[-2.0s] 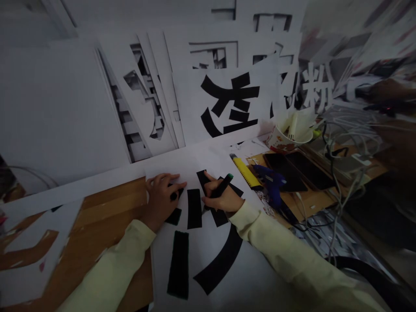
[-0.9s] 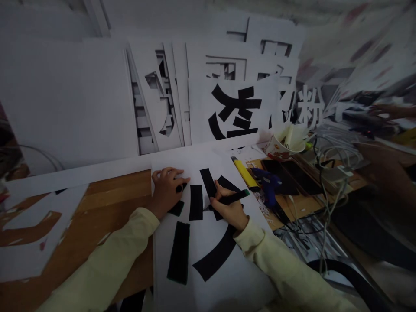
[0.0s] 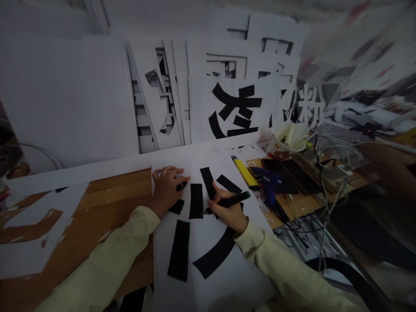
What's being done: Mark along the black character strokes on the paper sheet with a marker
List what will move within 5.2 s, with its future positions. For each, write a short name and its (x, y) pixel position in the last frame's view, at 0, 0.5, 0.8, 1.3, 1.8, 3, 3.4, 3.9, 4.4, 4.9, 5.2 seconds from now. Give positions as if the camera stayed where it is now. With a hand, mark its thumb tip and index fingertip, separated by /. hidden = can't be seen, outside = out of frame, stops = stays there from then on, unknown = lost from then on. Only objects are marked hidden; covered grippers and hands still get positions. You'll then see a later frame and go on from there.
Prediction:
black marker with green end: (231, 201) (220, 207) (218, 208) (222, 207) (226, 207) (216, 173) stops
black marker cap: (180, 186) (181, 185) (181, 186) (180, 186) (180, 186) (180, 185) (175, 183) (169, 179) stops
left hand: (178, 182)/(189, 179) (179, 183)/(189, 180) (179, 183)/(190, 180) (179, 183)/(190, 179) (179, 182)/(189, 179) (177, 184)/(189, 180) (176, 179)/(186, 174) (172, 175)/(183, 169) stops
right hand: (207, 201)/(219, 209) (196, 207)/(208, 215) (195, 207)/(207, 215) (199, 207)/(211, 214) (204, 207)/(217, 213) (200, 174)/(210, 180) (198, 172)/(207, 178) (198, 171)/(208, 178) (197, 173)/(208, 178) stops

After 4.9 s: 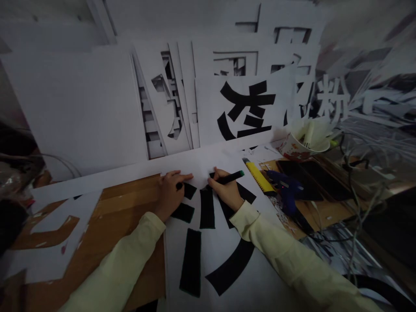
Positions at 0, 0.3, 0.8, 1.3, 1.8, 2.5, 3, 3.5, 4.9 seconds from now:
black marker with green end: (228, 179) (225, 180) (225, 181) (223, 184) (222, 185) (231, 185) (230, 204) (229, 204) (227, 207)
right hand: (209, 179)/(220, 185) (207, 182)/(218, 187) (207, 185)/(219, 188) (207, 187)/(219, 190) (206, 191)/(218, 192) (210, 185)/(222, 192) (210, 199)/(221, 209) (208, 201)/(220, 211) (207, 207)/(221, 214)

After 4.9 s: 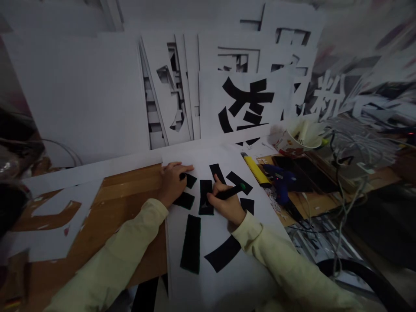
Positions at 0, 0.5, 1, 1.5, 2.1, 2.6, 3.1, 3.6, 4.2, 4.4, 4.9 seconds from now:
black marker with green end: (226, 194) (254, 185) (243, 157) (237, 158) (235, 158) (235, 159) (236, 159) (237, 160) (241, 157) (236, 156) (234, 157)
right hand: (208, 193)/(220, 200) (240, 171)/(245, 187) (224, 156)/(233, 162) (220, 155)/(228, 162) (218, 156)/(227, 163) (219, 157)/(227, 163) (220, 160)/(230, 165) (222, 163)/(231, 167) (224, 157)/(232, 162) (221, 154)/(229, 161) (218, 156)/(227, 162)

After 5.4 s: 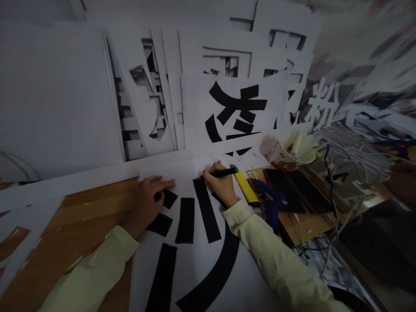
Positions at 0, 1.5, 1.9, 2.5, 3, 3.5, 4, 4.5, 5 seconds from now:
black marker with green end: (221, 172) (229, 172) (230, 172) (230, 173) (231, 172) (231, 172) (229, 172) (227, 173) (236, 174)
right hand: (205, 171)/(213, 178) (214, 171)/(221, 177) (215, 171)/(223, 176) (215, 172)/(223, 177) (216, 173)/(224, 177) (217, 175)/(225, 179) (216, 176)/(225, 180) (216, 177)/(225, 181) (219, 170)/(228, 179)

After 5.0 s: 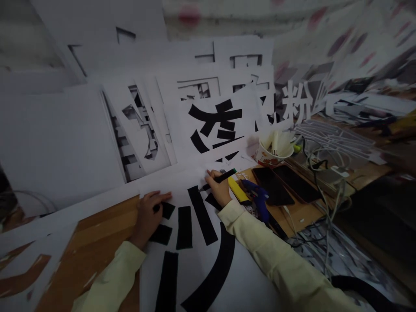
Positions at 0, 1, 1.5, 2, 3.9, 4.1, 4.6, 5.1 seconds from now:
black marker with green end: (221, 178) (227, 201) (238, 228) (236, 230) (272, 245) (273, 264) (258, 298) (260, 298)
black marker cap: (156, 208) (158, 206) (159, 206) (158, 206) (157, 209) (159, 209) (160, 210) (131, 256)
left hand: (160, 204)/(171, 196) (160, 206)/(172, 197) (160, 205)/(171, 196) (160, 204)/(171, 196) (161, 205)/(171, 197) (161, 205)/(171, 197) (162, 205)/(172, 197) (148, 233)/(168, 222)
right hand: (207, 177)/(215, 184) (209, 194)/(220, 204) (216, 219)/(226, 228) (213, 228)/(225, 238) (252, 223)/(256, 232) (248, 238)/(250, 238) (225, 283)/(222, 254) (227, 273)/(222, 255)

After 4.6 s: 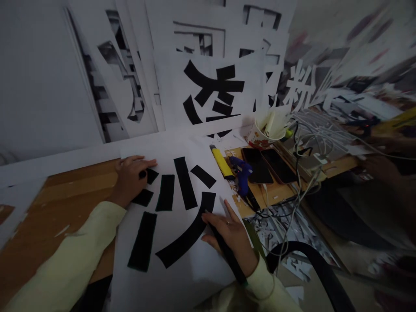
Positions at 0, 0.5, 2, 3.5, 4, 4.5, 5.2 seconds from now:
black marker with green end: (226, 250) (227, 251) (243, 193) (234, 240) (228, 242) (194, 229) (197, 228)
white paper sheet with black character 沙: (177, 217) (177, 217) (177, 217) (175, 214) (167, 217) (163, 218) (164, 218)
black marker cap: (142, 174) (101, 205) (159, 215) (159, 218) (149, 221) (144, 223) hidden
left hand: (145, 170)/(157, 163) (124, 188)/(147, 178) (166, 207)/(183, 205) (164, 208)/(183, 206) (152, 211)/(176, 210) (147, 215)/(171, 211) (173, 196)/(183, 191)
right hand: (199, 239)/(200, 216) (202, 232)/(200, 216) (219, 191)/(225, 192) (229, 224)/(226, 208) (220, 228)/(217, 214) (186, 221)/(182, 210) (185, 218)/(183, 210)

